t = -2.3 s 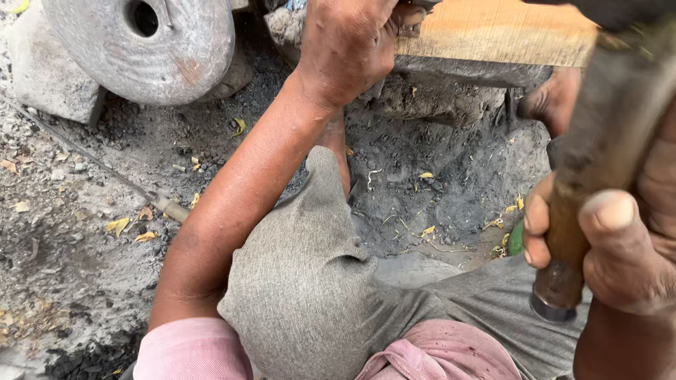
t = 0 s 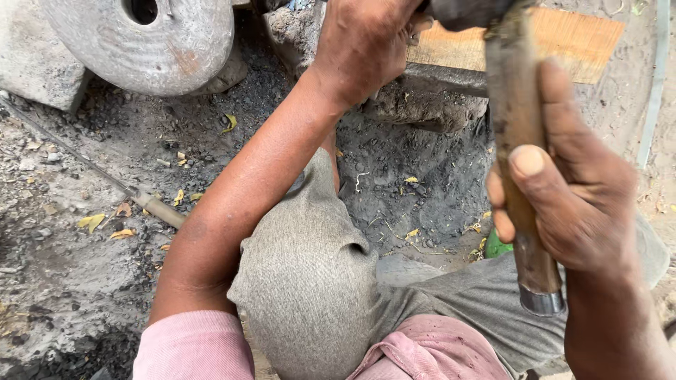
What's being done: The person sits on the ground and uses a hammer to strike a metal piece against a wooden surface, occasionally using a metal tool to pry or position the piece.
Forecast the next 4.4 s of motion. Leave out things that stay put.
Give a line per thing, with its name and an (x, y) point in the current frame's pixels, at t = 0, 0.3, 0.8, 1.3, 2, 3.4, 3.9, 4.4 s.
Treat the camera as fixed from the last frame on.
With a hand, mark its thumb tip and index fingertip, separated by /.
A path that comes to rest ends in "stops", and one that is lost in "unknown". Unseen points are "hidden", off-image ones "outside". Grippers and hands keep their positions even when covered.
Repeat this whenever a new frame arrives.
wooden-handled hammer: (518, 137) (603, 279) (631, 137) (595, 142) (415, 218) (458, 272) stops
short steel chisel: hidden (437, 5) (421, 0) (417, 17) (269, 95) hidden hidden hidden
left hand: (414, 10)/outside (404, 6)/outside (413, 15)/outside (408, 22)/(416, 3) (266, 92)/(273, 80) (522, 206)/(531, 195) (526, 228)/(533, 219) (504, 221)/(511, 212)
right hand: (530, 160)/(557, 76) (529, 158)/(558, 70) (645, 199)/(671, 105) (599, 206)/(659, 115) (415, 240)/(404, 205) (416, 367)/(423, 367) (450, 351)/(449, 347) outside

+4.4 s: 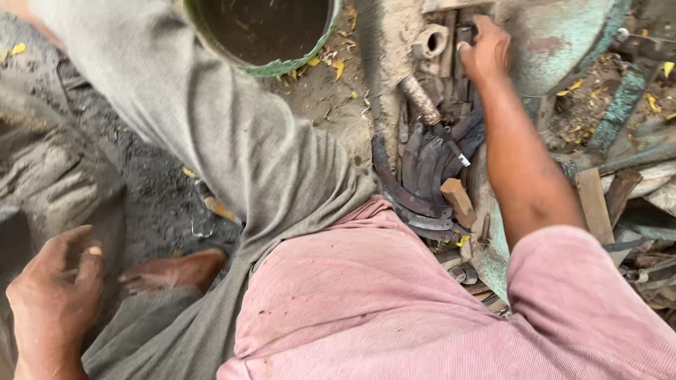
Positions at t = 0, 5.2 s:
left hand: (92, 250)/(83, 236) outside/(7, 338)
right hand: (461, 46)/(473, 24) outside

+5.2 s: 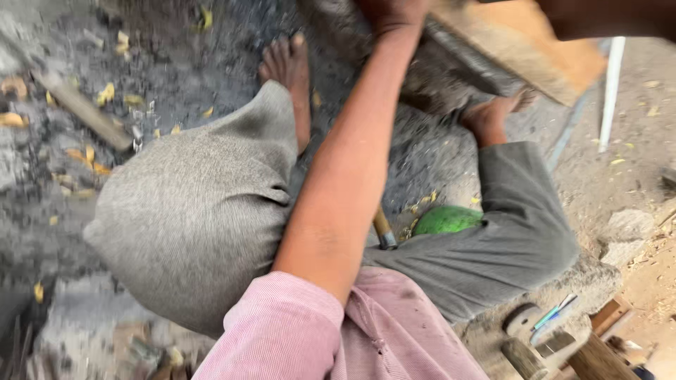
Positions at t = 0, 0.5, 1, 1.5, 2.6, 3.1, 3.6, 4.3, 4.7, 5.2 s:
wooden-handled hammer: (380, 223) (380, 223) (380, 223) (380, 223) (380, 223) (380, 223) (380, 223) (380, 223) (369, 200) (366, 196)
flat dark metal bar: hidden (470, 6) outside (392, 160) (379, 160) stops
small metal punch: hidden hidden hidden hidden hidden hidden hidden (469, 195) (464, 154) (456, 90)
left hand: outside outside outside (289, 55)/(289, 61) (337, 150)/(331, 143) (344, 168)/(337, 161) (436, 208)/(437, 197) (463, 184)/(486, 178) outside (481, 5)/outside
right hand: (520, 7)/(535, 19) outside/(566, 6) (530, 35)/(535, 49) (392, 175)/(400, 174) (499, 358)/(494, 363) (358, 322)/(357, 318) (426, 346)/(416, 343) (475, 191)/(463, 204) (360, 222)/(380, 195) (367, 222)/(375, 192)

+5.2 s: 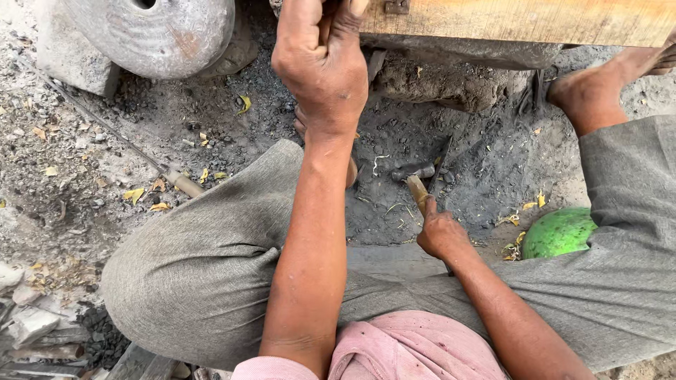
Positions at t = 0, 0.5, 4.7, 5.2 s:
wooden-handled hammer: (425, 203) (425, 203) (549, 124) (644, 197)
small metal punch: (395, 88) (340, 15) hidden hidden
right hand: (429, 231)/(435, 196) (431, 229)/(436, 196) (532, 201)/(598, 70) (560, 292)/outside

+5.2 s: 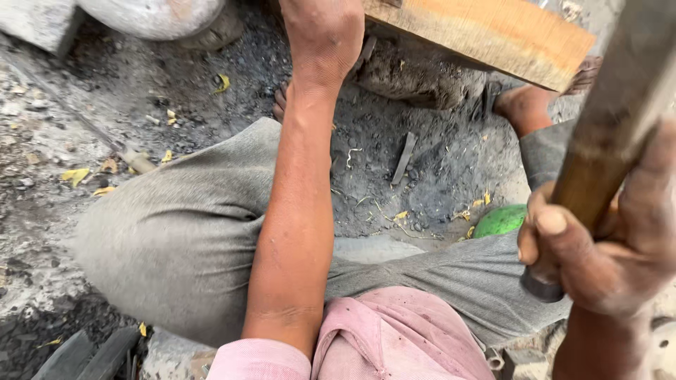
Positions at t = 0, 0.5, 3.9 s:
wooden-handled hammer: (607, 132) outside (608, 50)
right hand: (549, 212)/(644, 125) outside (580, 89)/(529, 72)

